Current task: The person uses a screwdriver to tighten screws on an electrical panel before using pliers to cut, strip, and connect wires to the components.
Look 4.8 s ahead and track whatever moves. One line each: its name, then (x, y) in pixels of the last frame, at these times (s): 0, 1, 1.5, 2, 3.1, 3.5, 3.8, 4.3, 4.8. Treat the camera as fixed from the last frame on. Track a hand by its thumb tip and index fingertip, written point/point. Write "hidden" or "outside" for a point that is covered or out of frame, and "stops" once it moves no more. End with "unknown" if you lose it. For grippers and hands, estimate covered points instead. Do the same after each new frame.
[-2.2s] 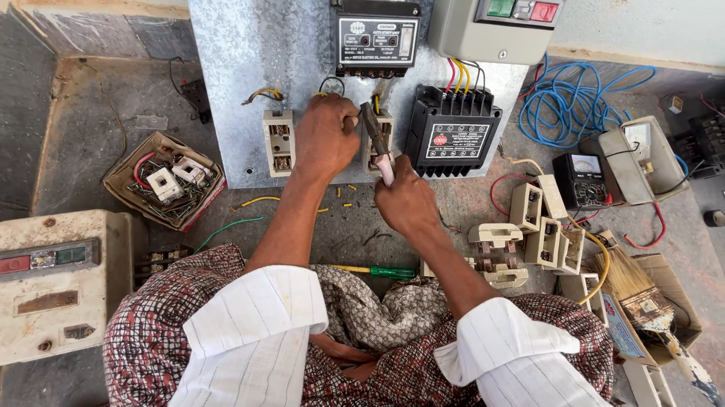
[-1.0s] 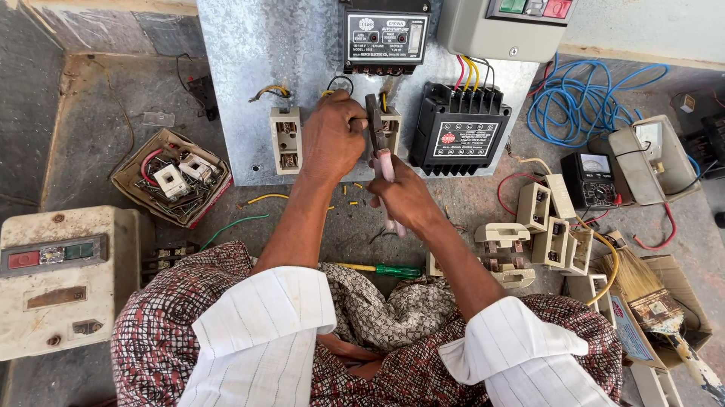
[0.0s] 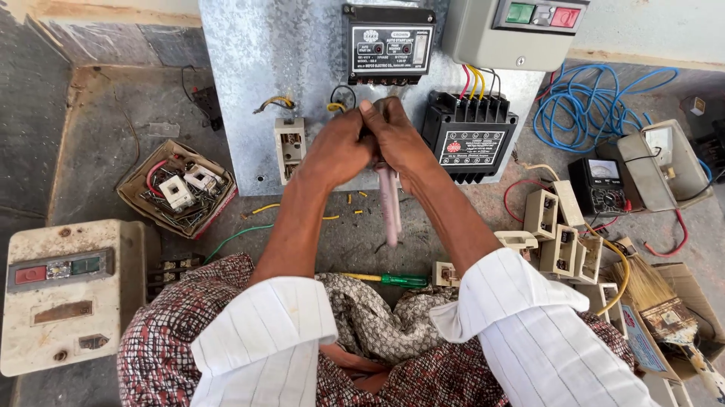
pink-handled pliers: (386, 172) (378, 163) (393, 164) (387, 208) (390, 170) (385, 159) (386, 159) (382, 153) (382, 166)
left hand: (371, 138)/(365, 139) (382, 125)/(368, 130) (371, 121)/(361, 121) (366, 120)/(376, 118) (355, 120)/(363, 117) (358, 124)/(363, 121) (357, 123)/(359, 117) (355, 117)/(359, 115) (364, 120)/(366, 112)
right hand: (361, 99)/(367, 115) (362, 81)/(350, 114) (386, 78)/(396, 115) (383, 147)/(376, 161) (375, 197)/(385, 154) (378, 182)/(387, 144) (372, 178)/(369, 151) (375, 175)/(380, 148) (368, 106)/(370, 109)

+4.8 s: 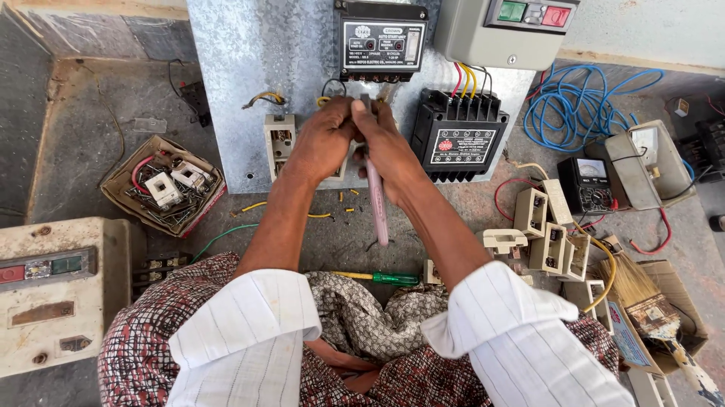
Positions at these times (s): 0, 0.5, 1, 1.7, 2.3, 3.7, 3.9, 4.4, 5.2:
pink-handled pliers: (373, 167) (368, 159) (365, 156) (377, 197) (377, 167) (380, 166) (382, 165) stops
thin black wire: (334, 84) (330, 78) (334, 78) (333, 101) (331, 90) (356, 105) (357, 107) (359, 113) (360, 112)
left hand: (354, 120)/(357, 113) (367, 125)/(364, 117) (365, 117)/(359, 117) (336, 118)/(338, 82) (306, 103)/(324, 63) (343, 112)/(346, 109) (346, 116)/(347, 113) (344, 122)/(352, 117) (351, 118)/(354, 116)
right hand: (359, 107)/(361, 109) (336, 92)/(341, 109) (336, 90)/(341, 107) (365, 131)/(364, 166) (366, 161)/(358, 155) (377, 191)/(370, 162) (364, 175)/(361, 177) (377, 182)/(388, 178) (369, 182)/(386, 176)

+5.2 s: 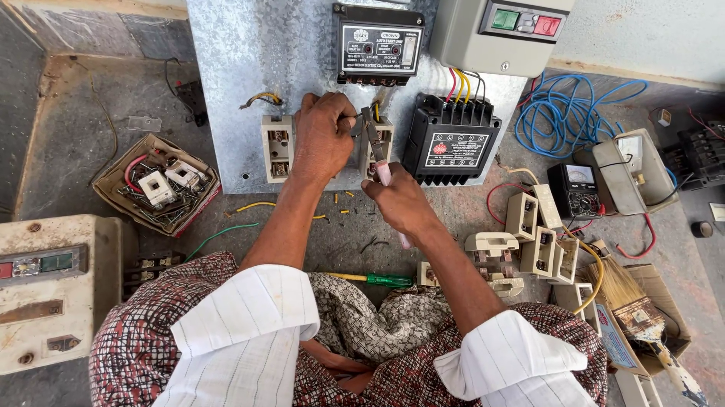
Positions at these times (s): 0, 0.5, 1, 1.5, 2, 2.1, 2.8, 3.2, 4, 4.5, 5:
pink-handled pliers: (382, 168) (388, 166) (385, 167) (386, 163) (368, 169) (367, 169) (364, 162) (364, 163) (369, 158) stops
thin black wire: (356, 118) (357, 117) (356, 124) (348, 106) (343, 108) (346, 115) (347, 124) (347, 124) (353, 126) stops
left hand: (346, 123)/(349, 121) (343, 124)/(354, 118) (353, 121)/(357, 118) (338, 111)/(344, 114) (334, 111)/(339, 115) (340, 119)/(341, 121) (341, 127)/(342, 128) (343, 126)/(345, 127) (346, 124)/(351, 120) stops
right hand: (364, 187)/(381, 181) (376, 190)/(382, 180) (376, 184)/(375, 176) (376, 188)/(374, 171) (363, 190)/(369, 175) (363, 190)/(371, 177) (354, 183)/(358, 181) (354, 185)/(357, 181) (351, 175)/(364, 169) stops

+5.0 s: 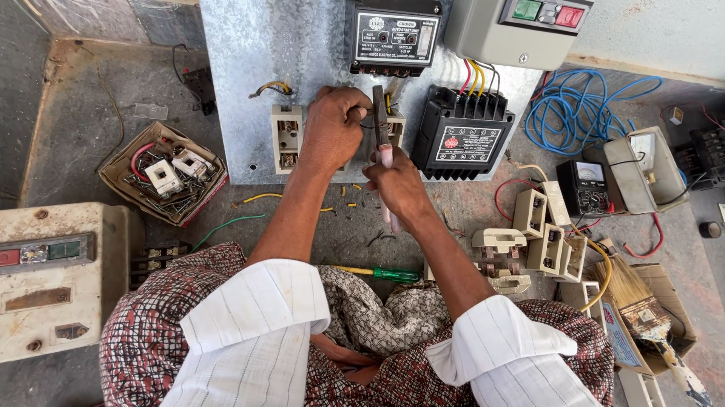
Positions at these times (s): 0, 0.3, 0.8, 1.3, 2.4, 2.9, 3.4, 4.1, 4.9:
thin black wire: (368, 119) (367, 114) (363, 109) (364, 113) (362, 103) stops
left hand: (359, 110)/(369, 110) (354, 110)/(365, 109) (355, 109)/(363, 109) (355, 111)/(363, 114) (358, 100)/(360, 106) (356, 99)/(357, 105) (359, 105)/(357, 110) (353, 99)/(355, 102) (351, 107)/(353, 101)
right hand: (368, 169)/(373, 163) (374, 156)/(377, 163) (364, 173)/(370, 168) (376, 174)/(391, 156) (376, 175)/(386, 158) (368, 172)/(381, 167) (363, 170)/(368, 174) (364, 174)/(373, 177) (387, 161)/(408, 149)

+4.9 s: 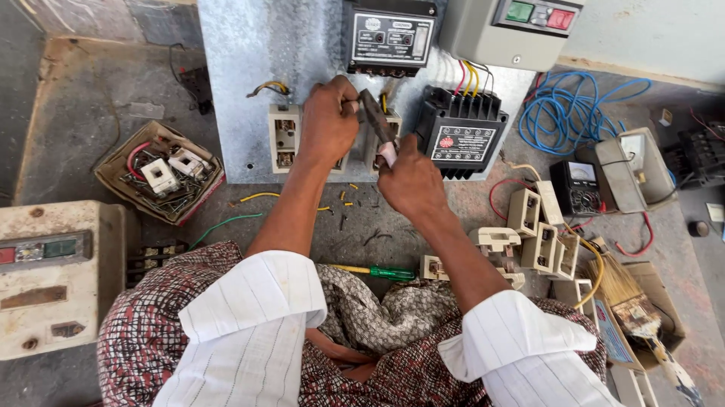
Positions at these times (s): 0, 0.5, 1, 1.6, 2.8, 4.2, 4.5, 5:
pink-handled pliers: (385, 147) (387, 158) (397, 151) (390, 149) (383, 154) (391, 144) (380, 138) (374, 134)
right hand: (384, 160)/(405, 148) (376, 175)/(374, 176) (390, 170)/(401, 169) (388, 171)/(400, 164) (368, 175)/(391, 156) (382, 162)/(395, 137) (382, 153)/(389, 115) (372, 154)/(381, 124)

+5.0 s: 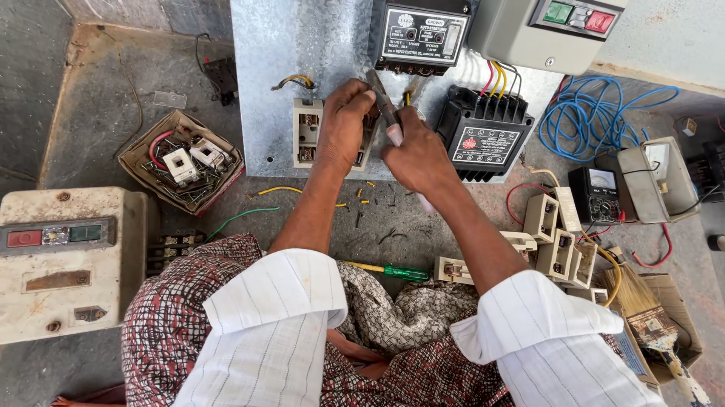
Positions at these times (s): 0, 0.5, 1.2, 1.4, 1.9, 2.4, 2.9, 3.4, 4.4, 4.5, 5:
pink-handled pliers: (394, 132) (389, 151) (373, 149) (372, 149) (390, 153) (400, 168) (399, 151) (398, 143) (401, 139) (400, 140) (387, 145)
left hand: (372, 94)/(376, 102) (377, 88)/(377, 97) (367, 78)/(369, 89) (361, 80)/(366, 96) (354, 95)/(369, 96) (359, 98)/(369, 87) (364, 101)/(378, 96) (363, 104)/(376, 97) (380, 99)/(378, 100) (398, 111)/(381, 108) (385, 86)/(372, 96)
right hand: (392, 152)/(402, 122) (365, 134)/(373, 127) (373, 115)/(362, 123) (374, 116)/(364, 123) (378, 125)/(385, 131) (375, 163)/(377, 158) (382, 164)/(387, 149) (385, 158)/(391, 144) (382, 146)/(383, 132) (381, 145)/(380, 139) (376, 141)/(375, 145)

